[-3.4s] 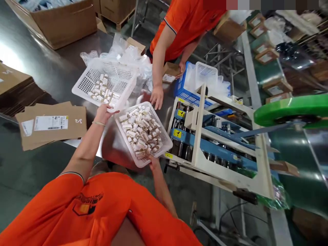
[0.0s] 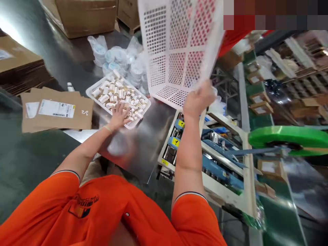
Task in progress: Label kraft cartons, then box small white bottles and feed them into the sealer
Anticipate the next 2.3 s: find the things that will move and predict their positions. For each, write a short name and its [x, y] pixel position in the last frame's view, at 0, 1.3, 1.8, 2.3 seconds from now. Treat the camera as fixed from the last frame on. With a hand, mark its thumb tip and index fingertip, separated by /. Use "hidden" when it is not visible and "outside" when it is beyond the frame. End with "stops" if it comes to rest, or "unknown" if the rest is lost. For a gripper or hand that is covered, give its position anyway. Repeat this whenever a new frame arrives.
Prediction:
white perforated plastic basket: [177, 51] outside hidden hidden
left hand: [132, 120]/[130, 109] outside unknown
right hand: [194, 96]/[192, 88] outside unknown

